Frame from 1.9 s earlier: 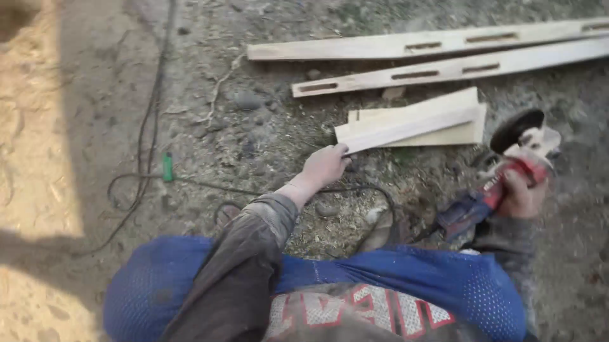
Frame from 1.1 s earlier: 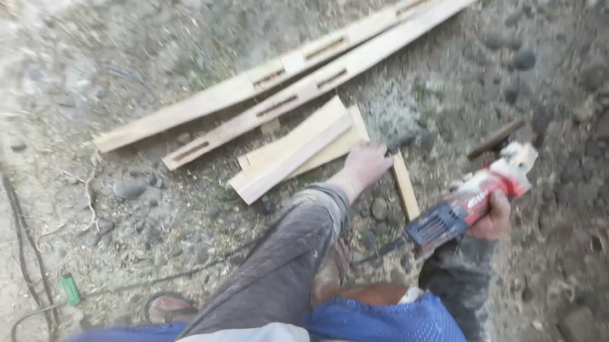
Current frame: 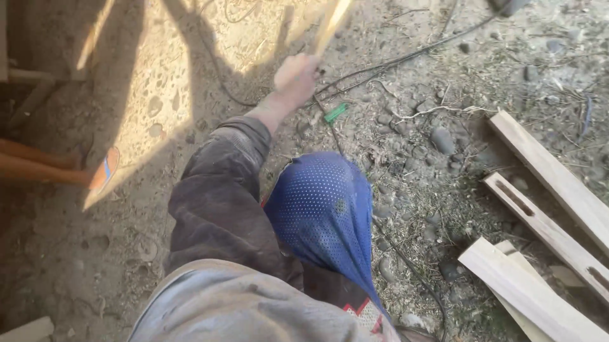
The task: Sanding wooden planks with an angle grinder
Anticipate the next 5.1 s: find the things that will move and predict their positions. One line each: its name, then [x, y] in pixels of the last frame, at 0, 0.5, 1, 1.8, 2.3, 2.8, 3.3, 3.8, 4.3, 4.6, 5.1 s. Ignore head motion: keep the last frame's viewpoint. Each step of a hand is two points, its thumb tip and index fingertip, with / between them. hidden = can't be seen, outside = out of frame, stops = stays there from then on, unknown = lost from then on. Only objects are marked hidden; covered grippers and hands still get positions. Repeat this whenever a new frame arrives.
short narrow wooden plank: [538, 299] [538, 299] [538, 299] outside outside outside outside outside outside hidden hidden
short wide wooden board with tenons: [526, 314] [526, 314] [526, 314] [526, 314] [526, 314] [526, 314] [526, 314] [526, 314] [526, 314] [526, 314] outside
wooden-handled hammer: [328, 28] [243, 99] hidden hidden hidden hidden hidden hidden hidden hidden hidden
left hand: [318, 71]/[320, 71] [240, 125]/[235, 128] [302, 95]/[298, 90] [530, 297]/[527, 269] [532, 295]/[526, 274] [530, 302]/[541, 296] [531, 293]/[537, 285] [532, 296]/[534, 290] outside outside [535, 319]/[583, 303]

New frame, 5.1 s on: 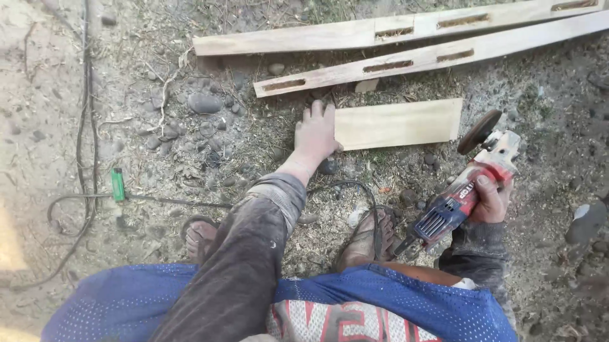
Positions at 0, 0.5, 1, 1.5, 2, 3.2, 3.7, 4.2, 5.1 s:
red and blue angle grinder: [472, 183] [491, 174] [481, 145] [399, 96] [258, 88] [388, 58] [346, 61] [309, 82] [292, 75]
short wide wooden board with tenons: [392, 124] [407, 117] [333, 55] [328, 41] [310, 34] [295, 51] [281, 42] [333, 37] [301, 32]
left hand: [337, 144]/[330, 107] [349, 137]/[369, 90] [277, 107]/[270, 56] [231, 78]/[231, 78] [235, 61]/[240, 58] [234, 63]/[240, 63] [219, 62]/[226, 63] [256, 54]/[261, 56] [224, 59]/[232, 57]
right hand: [481, 179]/[490, 160] [504, 175]/[524, 146] [492, 141]/[517, 103] [390, 105]/[426, 43] [255, 107]/[265, 43] [369, 60]/[409, 21] [325, 70]/[357, 29] [299, 91]/[320, 43] [284, 87]/[303, 37]

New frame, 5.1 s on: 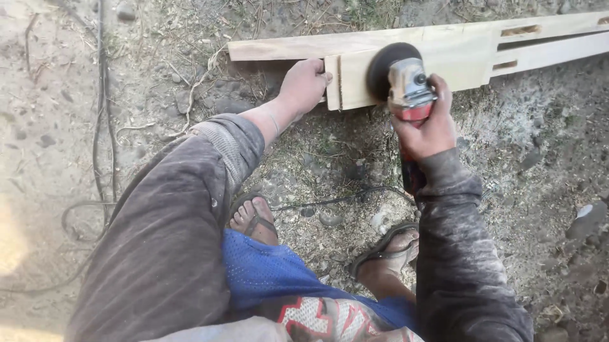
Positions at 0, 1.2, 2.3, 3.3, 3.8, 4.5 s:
red and blue angle grinder: [411, 106] [394, 134] [405, 120] [491, 118] [441, 127] [403, 123]
short wide wooden board with tenons: [419, 66] [409, 64] [415, 66] [407, 65] [408, 66] [402, 56]
left hand: [326, 77]/[328, 76] [323, 73]/[325, 75] [324, 75]/[326, 77] [321, 75]/[324, 73] [322, 72]/[325, 73] [318, 68]/[321, 70]
right hand: [399, 116]/[433, 74] [382, 147]/[403, 107] [395, 133]/[418, 89] [469, 121]/[516, 93] [422, 135]/[453, 99] [393, 138]/[414, 96]

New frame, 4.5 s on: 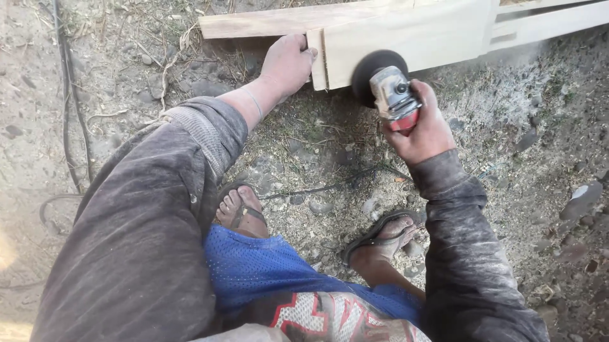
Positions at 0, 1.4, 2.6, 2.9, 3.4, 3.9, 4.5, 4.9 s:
red and blue angle grinder: [400, 112] [484, 126] [501, 25] [437, 43] [447, 56] [435, 57] [452, 56] [374, 120]
short wide wooden board with tenons: [400, 40] [396, 5] [391, 13] outside [393, 12] [389, 12] [387, 14] [401, 6]
left hand: [309, 51]/[312, 53] [318, 78]/[328, 44] [302, 89]/[309, 70] [303, 79]/[309, 62] [304, 85]/[311, 66] stops
right hand: [389, 128]/[411, 83] [462, 138]/[540, 77] [482, 47]/outside [425, 69]/outside [424, 88]/[458, 0] [427, 85]/outside [436, 80]/outside [375, 143]/[380, 76]

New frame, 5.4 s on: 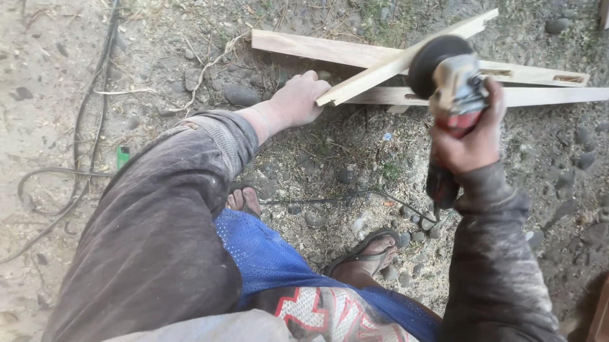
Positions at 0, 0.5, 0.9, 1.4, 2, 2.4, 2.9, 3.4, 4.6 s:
red and blue angle grinder: [454, 112] [457, 118] [489, 126] [376, 168] [518, 133] [425, 132] [481, 109] [426, 121] [391, 115]
short wide wooden board with tenons: [406, 59] [405, 68] [412, 72] [408, 82] [396, 79] [395, 79] [398, 83] [391, 63] [373, 78]
left hand: [321, 104]/[325, 95] [326, 108]/[331, 103] [317, 112]/[330, 92] [323, 109]/[326, 92] [321, 79]/[340, 54] [327, 77]/[318, 39] [328, 87]/[320, 64] [323, 100]/[310, 91] [310, 106]/[302, 102]
right hand: [431, 126]/[481, 79] [432, 128]/[479, 85] [475, 137]/[525, 88] [382, 192]/[390, 140] [506, 137]/[568, 106] [416, 140]/[451, 102] [464, 113]/[508, 86] [406, 127]/[445, 92] [389, 126]/[406, 87]

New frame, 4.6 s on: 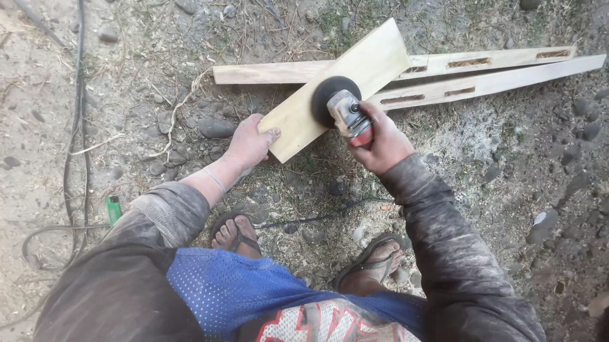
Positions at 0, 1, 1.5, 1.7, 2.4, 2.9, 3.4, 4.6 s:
red and blue angle grinder: [354, 126] [409, 101] [387, 115] [395, 109] [363, 112] [435, 110] [440, 184] [319, 112]
short wide wooden board with tenons: [335, 89] [333, 86] [334, 82] [331, 82] [324, 88] [326, 81] [340, 70] [306, 88]
left hand: [278, 129]/[271, 125] [274, 132]/[271, 126] [278, 127]/[272, 124] [275, 125]/[270, 123] [266, 135]/[268, 127] [276, 127]/[257, 128] [337, 65]/[377, 28] [262, 129]/[252, 111]
right hand: [354, 138]/[363, 97] [398, 112]/[427, 73] [369, 129]/[387, 90] [375, 119]/[402, 81] [349, 124]/[367, 86] [424, 114]/[458, 80] [460, 172]/[461, 154] [316, 133]/[326, 82]

